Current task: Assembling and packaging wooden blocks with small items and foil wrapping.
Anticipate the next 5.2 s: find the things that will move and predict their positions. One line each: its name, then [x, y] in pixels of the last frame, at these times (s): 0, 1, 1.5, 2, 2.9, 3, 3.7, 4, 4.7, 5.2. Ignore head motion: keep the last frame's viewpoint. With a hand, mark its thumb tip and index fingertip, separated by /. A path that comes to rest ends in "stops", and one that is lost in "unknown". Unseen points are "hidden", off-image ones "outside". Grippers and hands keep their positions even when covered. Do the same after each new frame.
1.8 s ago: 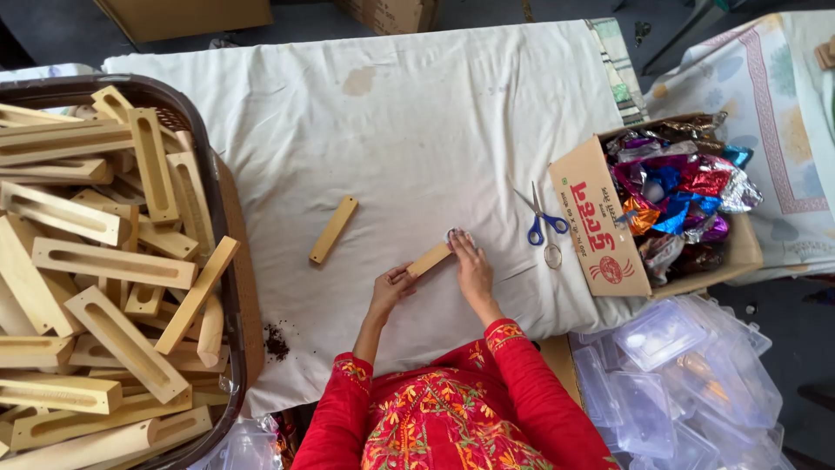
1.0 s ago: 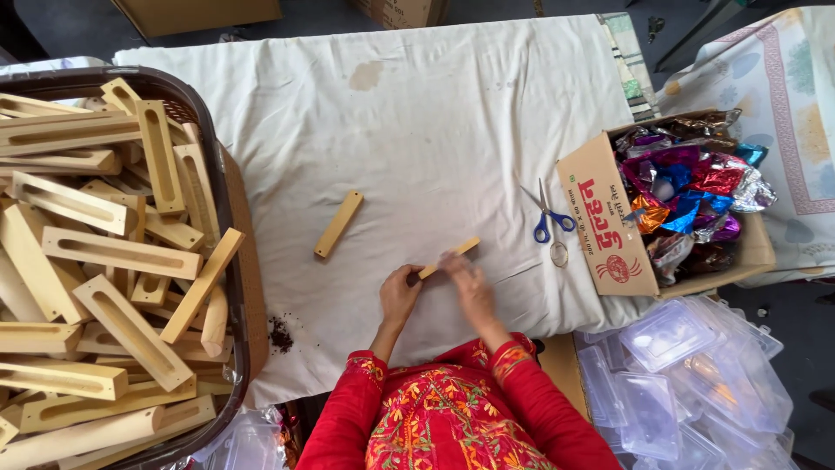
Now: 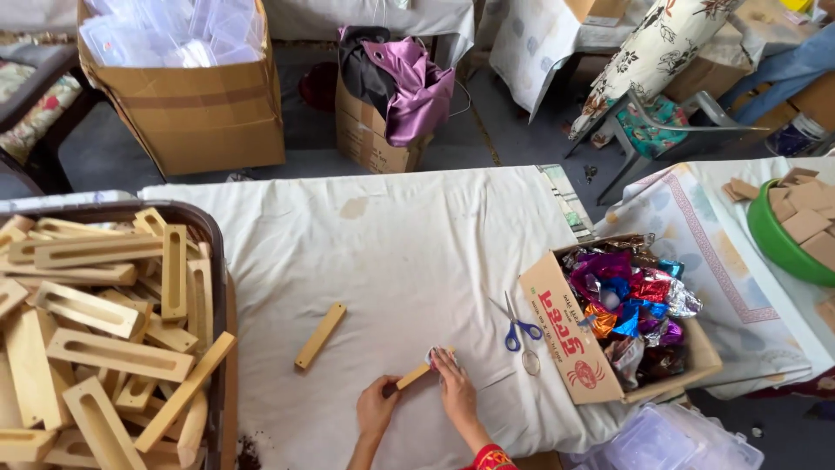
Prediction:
slotted wooden block: [415, 376] [425, 369] [419, 370] [412, 369] [424, 368] [420, 374] [434, 361] [426, 367] [432, 369] [432, 374]
patterned cloth rag: [434, 355] [401, 377] [435, 352] [435, 350] [428, 361] [445, 350] [426, 362] [451, 342] [439, 364] [448, 363]
right hand: [443, 376]/[435, 349] [417, 400]/[399, 372] [436, 367]/[435, 346] [444, 368]/[437, 350] [441, 384]/[424, 364] [451, 369]/[437, 349] [445, 380]/[427, 357] [460, 362]/[448, 340] [445, 367]/[444, 359] [453, 365]/[449, 360]

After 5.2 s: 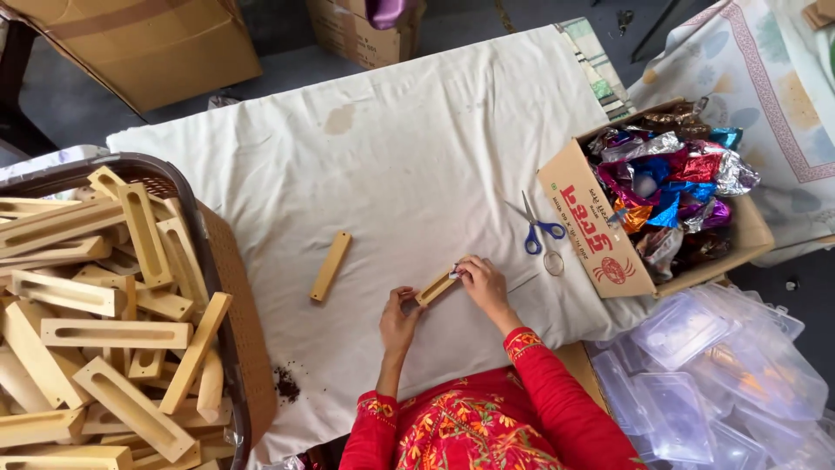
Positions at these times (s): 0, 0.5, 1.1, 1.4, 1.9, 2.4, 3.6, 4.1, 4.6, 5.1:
slotted wooden block: [441, 285] [443, 284] [441, 278] [438, 271] [441, 268] [423, 276] [433, 276] [439, 276] [428, 277] [426, 282]
patterned cloth rag: [457, 272] [467, 257] [468, 252] [421, 286] [424, 289] [438, 250] [412, 293] [429, 290] [458, 258] [455, 254]
left hand: [424, 305]/[408, 289] [426, 307]/[409, 290] [422, 301]/[416, 290] [407, 294]/[417, 298] [414, 290]/[422, 292] [419, 300]/[411, 290] [408, 306]/[389, 280] [418, 300]/[416, 294] [410, 299]/[406, 291] [411, 305]/[399, 291]
right hand: [461, 273]/[458, 268] [475, 277]/[459, 256] [479, 275]/[463, 254] [444, 302]/[420, 284] [446, 307]/[428, 287] [450, 273]/[435, 251] [439, 310]/[416, 288] [443, 300]/[428, 285] [463, 268]/[454, 256] [466, 276]/[450, 252]

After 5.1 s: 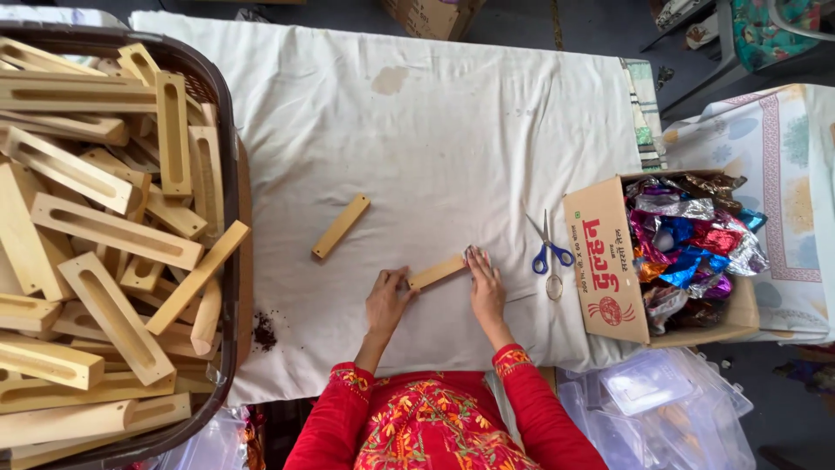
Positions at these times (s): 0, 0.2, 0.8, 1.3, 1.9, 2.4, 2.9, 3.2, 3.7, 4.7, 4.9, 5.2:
patterned cloth rag: [472, 253] [440, 272] [414, 287] [421, 283] [429, 281] [416, 288] [461, 273] [429, 285] [441, 283] [438, 285] [454, 271] [435, 280]
right hand: [476, 278]/[468, 250] [448, 298]/[436, 273] [430, 302]/[414, 278] [430, 300]/[420, 276] [440, 295]/[425, 272] [432, 302]/[416, 280] [457, 281]/[460, 263] [436, 290]/[432, 275] [448, 284]/[441, 275] [444, 288]/[439, 274] [454, 271]/[450, 262] [446, 295]/[432, 268]

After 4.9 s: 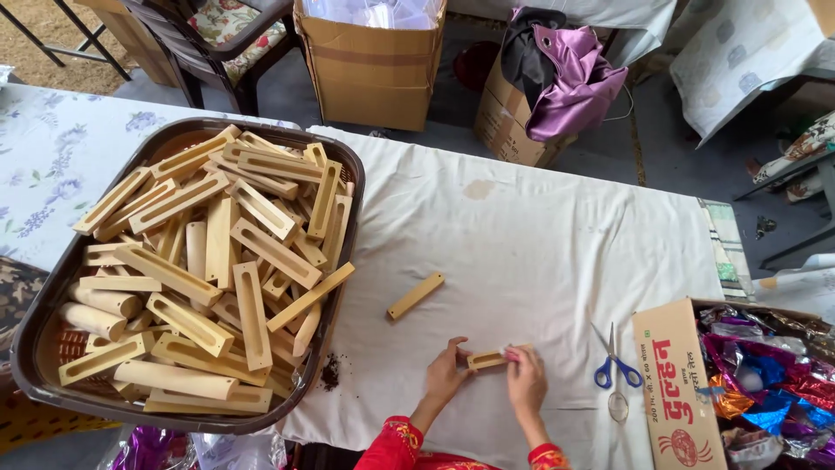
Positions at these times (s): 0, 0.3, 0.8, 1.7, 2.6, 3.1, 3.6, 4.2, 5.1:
wooden block with two small holes: [415, 295] [415, 295] [415, 295] [415, 295] [415, 295] [435, 313] [507, 353] stops
patterned cloth rag: [513, 355] [493, 360] [481, 360] [508, 353] [384, 257] stops
left hand: [475, 371]/[465, 338] [474, 370]/[465, 341] [472, 370]/[464, 340] [476, 370]/[466, 338] [394, 288]/[362, 269] [425, 328]/[418, 313] [479, 363]/[485, 341] [472, 364]/[474, 334] [469, 352]/[469, 330]
right hand: [512, 359]/[510, 349] [501, 382]/[492, 351] [482, 376]/[479, 355] [515, 365]/[515, 352] [510, 374]/[522, 343] [504, 362]/[523, 344] [515, 373]/[534, 349] [513, 366]/[508, 344] [524, 367]/[524, 348]

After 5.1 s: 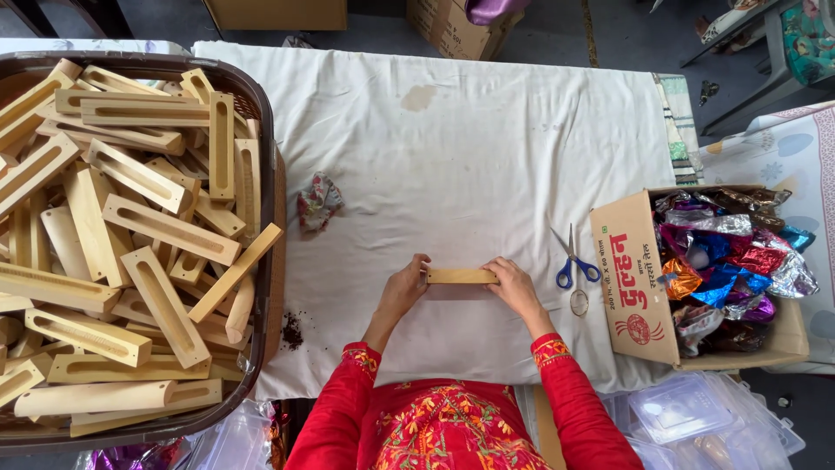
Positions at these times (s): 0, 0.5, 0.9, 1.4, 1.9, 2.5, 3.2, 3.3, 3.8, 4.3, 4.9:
blue and silver foil sheet: [725, 283] [725, 283] [725, 283] [725, 283] [725, 283] [725, 283] [725, 283] [725, 283] [710, 275] [721, 280] [595, 259]
left hand: [428, 281]/[426, 260] [428, 282]/[425, 257] [433, 289]/[429, 253] [431, 287]/[432, 256] [430, 286]/[424, 258] [426, 291]/[415, 262] [422, 297]/[414, 268] [421, 297]/[413, 268] [418, 296]/[411, 269] [422, 296]/[416, 270] [397, 291]/[389, 279]
right hand: [485, 286]/[482, 267] [483, 287]/[480, 267] [483, 288]/[481, 268] [480, 290]/[479, 268] [489, 295]/[514, 251] [713, 297]/[729, 294] [676, 295]/[681, 297] [698, 280]/[705, 274] [700, 264]/[719, 266] [756, 268]/[763, 281] [517, 293]/[524, 296]

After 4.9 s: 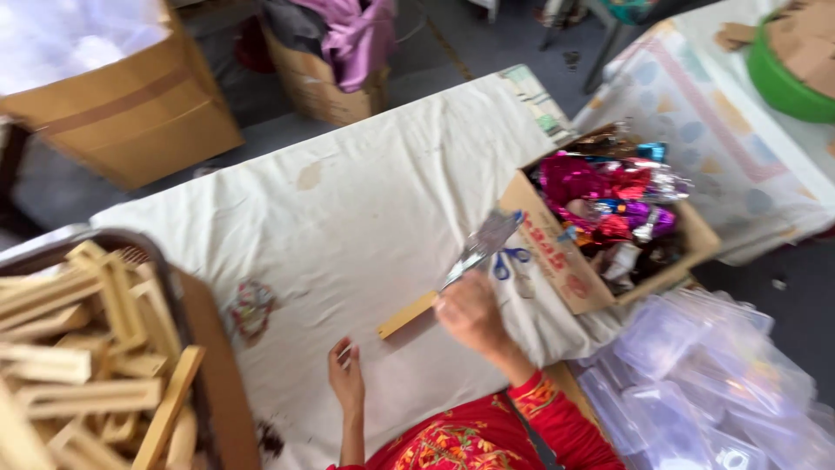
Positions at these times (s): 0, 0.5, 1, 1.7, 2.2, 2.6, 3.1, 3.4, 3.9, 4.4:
wooden block with two small holes: [408, 315] [408, 315] [408, 315] [408, 315] [408, 315] [397, 310] [431, 283] [391, 329] [392, 335] hidden
blue and silver foil sheet: [480, 245] [405, 332] [398, 365] [388, 332] [358, 329] [358, 328] [370, 316] [380, 304] [381, 302] [410, 321]
left hand: [354, 346]/[344, 339] [384, 343]/[380, 333] [387, 350]/[390, 347] [369, 330]/[364, 314] [340, 343]/[319, 334] [372, 353]/[350, 336] [377, 345]/[362, 324] [385, 334]/[376, 309] [373, 320]/[373, 313] [386, 355]/[376, 336]
right hand: [438, 303]/[442, 303] [385, 395]/[382, 377] [385, 430]/[371, 398] [400, 329]/[403, 303] [409, 306]/[408, 286] [410, 314]/[392, 297] [442, 297]/[442, 278] [412, 332]/[402, 312] [409, 342]/[401, 322] [420, 322]/[421, 318]

